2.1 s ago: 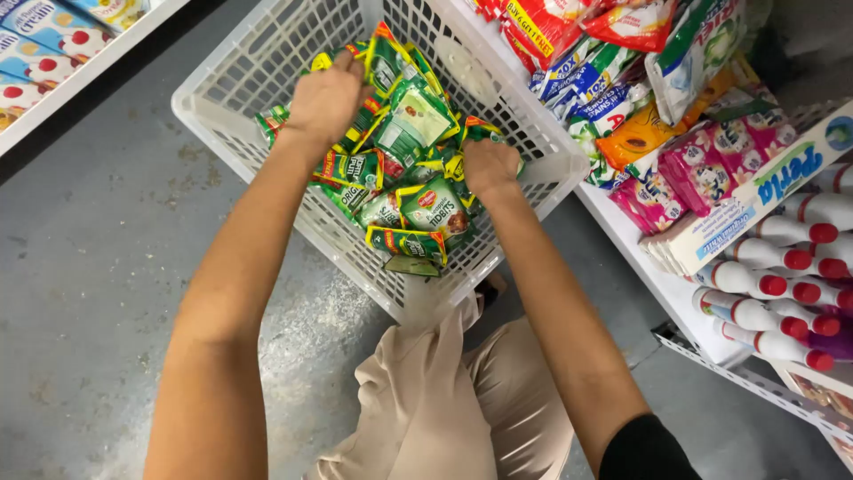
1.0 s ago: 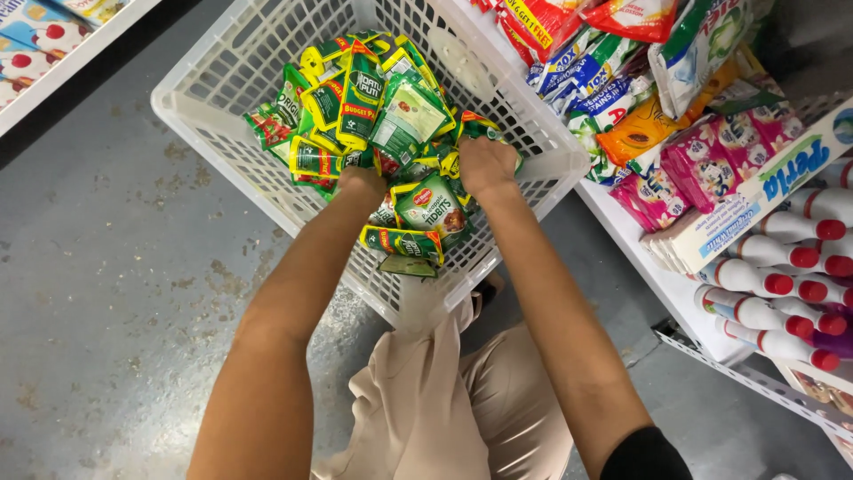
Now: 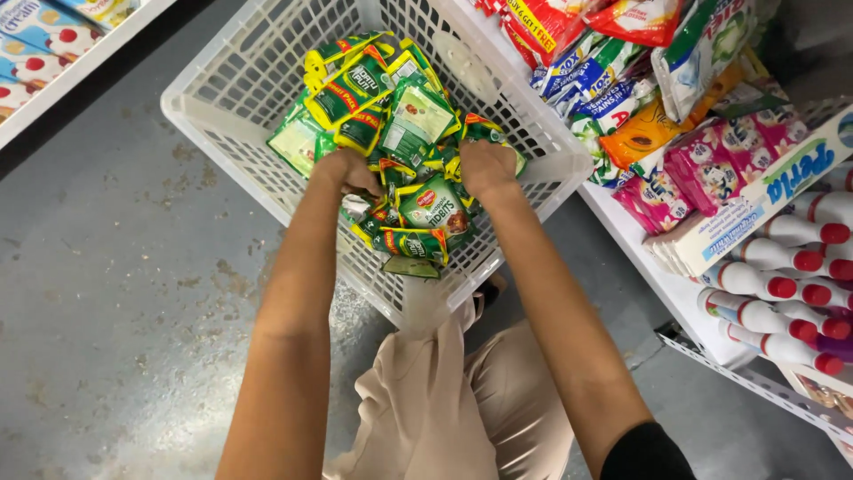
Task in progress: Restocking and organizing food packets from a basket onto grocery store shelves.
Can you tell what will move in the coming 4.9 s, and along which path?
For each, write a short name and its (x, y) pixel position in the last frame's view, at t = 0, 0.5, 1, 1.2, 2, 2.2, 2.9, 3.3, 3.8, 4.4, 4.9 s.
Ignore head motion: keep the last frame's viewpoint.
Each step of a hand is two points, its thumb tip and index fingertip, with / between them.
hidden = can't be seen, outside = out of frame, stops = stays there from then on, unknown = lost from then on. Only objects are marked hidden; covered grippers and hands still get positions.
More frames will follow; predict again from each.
green Del Monte Original tomato sauce pouch: hidden hidden hidden (297, 124) (536, 147) (655, 174) hidden hidden hidden hidden hidden
left hand: (376, 197)/(361, 181) (350, 166)/(350, 165) (340, 154)/(321, 134) (333, 154)/(326, 155) (598, 113)/(603, 80) (791, 141)/(792, 97) unknown
right hand: (474, 161)/(469, 158) (474, 162)/(470, 156) (476, 161)/(470, 156) (477, 162)/(470, 156) (524, 203)/(538, 136) (621, 274)/(659, 181) unknown

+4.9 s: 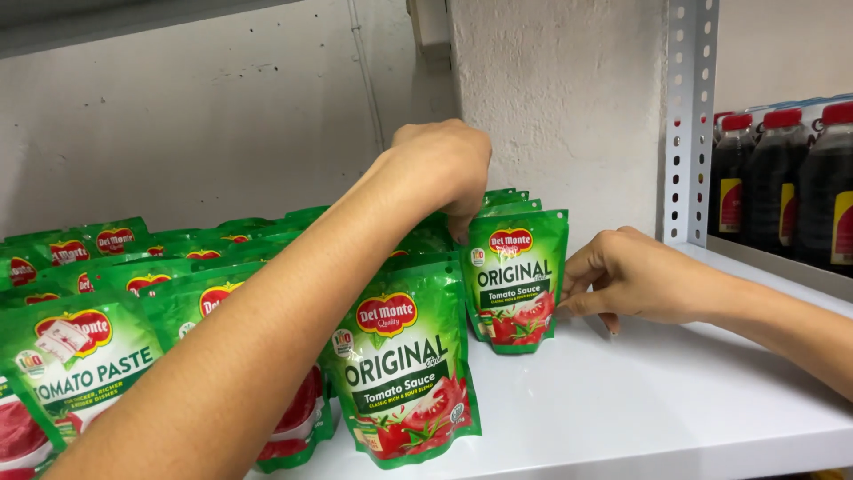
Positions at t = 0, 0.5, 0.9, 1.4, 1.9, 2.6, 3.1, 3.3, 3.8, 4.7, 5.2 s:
left hand: (455, 241)/(457, 193) (468, 237)/(464, 183) (507, 285)/(524, 274) outside outside outside outside outside outside outside outside
right hand: (559, 316)/(559, 313) (582, 319)/(596, 301) (679, 264)/(705, 248) outside outside outside outside outside outside outside outside

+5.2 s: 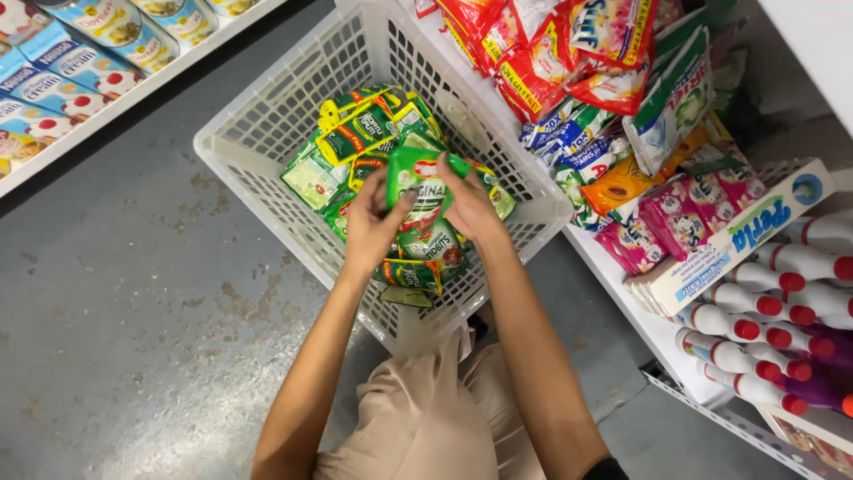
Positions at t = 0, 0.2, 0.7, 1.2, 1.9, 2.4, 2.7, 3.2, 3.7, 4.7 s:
green Del Monte Original tomato sauce pouch: (422, 191) (415, 200) (387, 179) (372, 169) (410, 169) (398, 147) (410, 131) (488, 222) outside hidden
left hand: (410, 192)/(397, 165) (408, 197)/(406, 182) (376, 178)/(380, 180) (377, 177)/(358, 172) (393, 184)/(392, 163) (394, 188)/(394, 159) (406, 194)/(357, 144) (481, 194)/(490, 178) (729, 351)/(806, 323) unknown
right hand: (447, 155)/(432, 151) (428, 165)/(415, 167) (408, 178)/(405, 167) (413, 188)/(404, 174) (432, 168)/(434, 157) (418, 180)/(435, 137) (428, 185)/(437, 129) (490, 225)/(484, 200) outside unknown

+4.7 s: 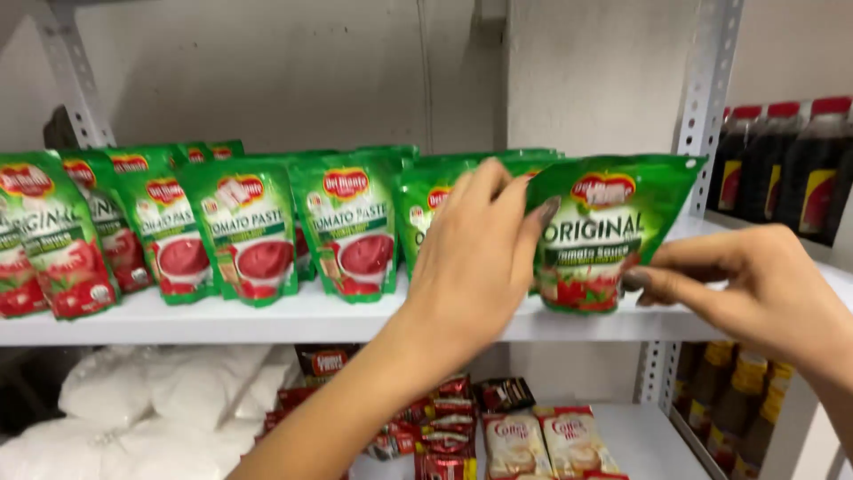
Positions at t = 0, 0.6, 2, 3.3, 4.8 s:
green Del Monte Original tomato sauce pouch: (597, 233) (556, 206) (556, 204) hidden hidden
left hand: (543, 213)/(529, 199) (509, 154)/(512, 141) (530, 249)/(531, 229) outside outside
right hand: (644, 276)/(634, 267) (588, 239)/(592, 244) (588, 252)/(590, 241) outside outside

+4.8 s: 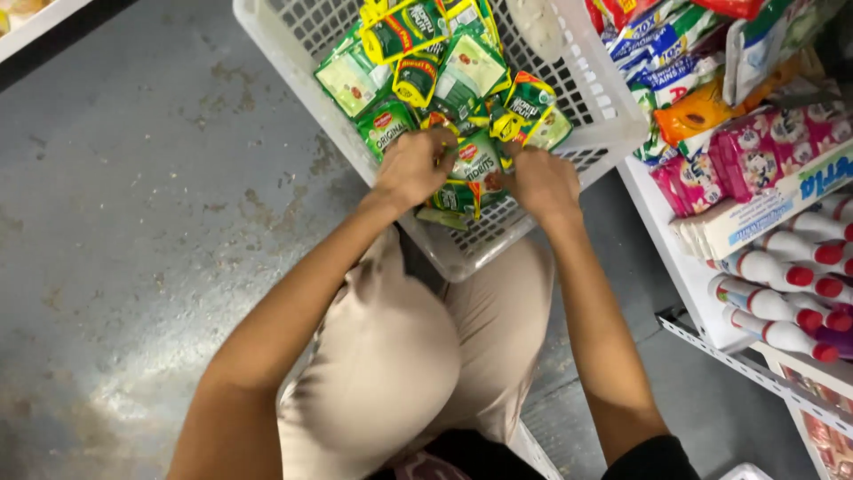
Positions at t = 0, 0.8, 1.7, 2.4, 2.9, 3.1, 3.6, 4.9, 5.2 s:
green Del Monte Original tomato sauce pouch: (386, 131) (406, 141) (395, 143) (430, 126) (507, 59) (567, 8) hidden hidden hidden
left hand: (451, 160)/(452, 147) (464, 140)/(425, 143) (406, 124)/(399, 120) (412, 130)/(417, 132) (493, 41)/outside outside unknown
right hand: (498, 180)/(509, 149) (510, 149)/(521, 130) (518, 147)/(529, 128) (497, 154)/(513, 115) (512, 87)/(498, 83) (559, 70)/(557, 42) outside unknown

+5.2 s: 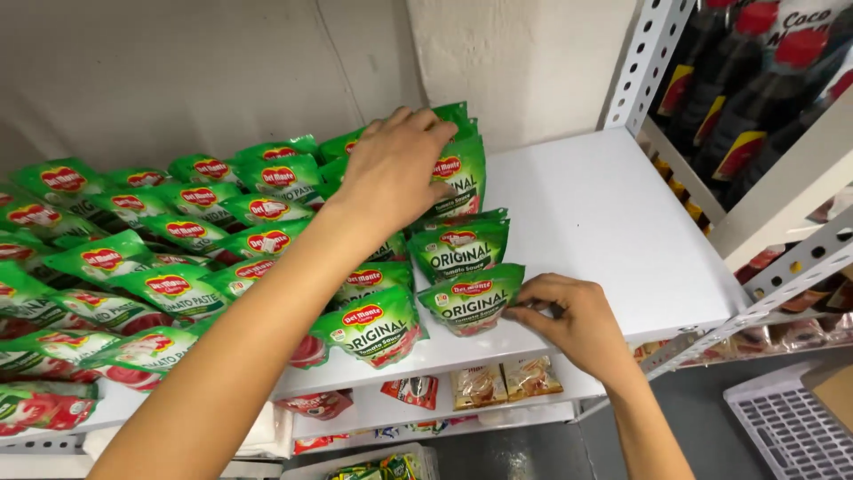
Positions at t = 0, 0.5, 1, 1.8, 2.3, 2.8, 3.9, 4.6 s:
green Del Monte Original tomato sauce pouch: (467, 220) (467, 220) (474, 200) (477, 182) (413, 207) stops
green Del Monte Original tomato sauce pouch: (461, 252) (461, 252) (461, 252) (461, 252) (461, 252) (461, 252) (467, 221) (470, 213)
green Del Monte Original tomato sauce pouch: (472, 301) (471, 296) (471, 296) (478, 294) (486, 267) (484, 277) (474, 271) (474, 271)
left hand: (446, 192)/(450, 131) (433, 156)/(450, 146) (458, 210)/(455, 188) (470, 215)/(467, 214) (526, 310)/(473, 178) (458, 295)/(486, 239) (489, 380)/(497, 329) (478, 380)/(500, 326)
right hand: (512, 313)/(518, 300) (510, 314)/(519, 296) (510, 318)/(518, 297) (513, 306)/(521, 298) (511, 302)/(525, 294) (513, 310)/(517, 301) (521, 223)/(514, 195) (496, 219)/(487, 201)

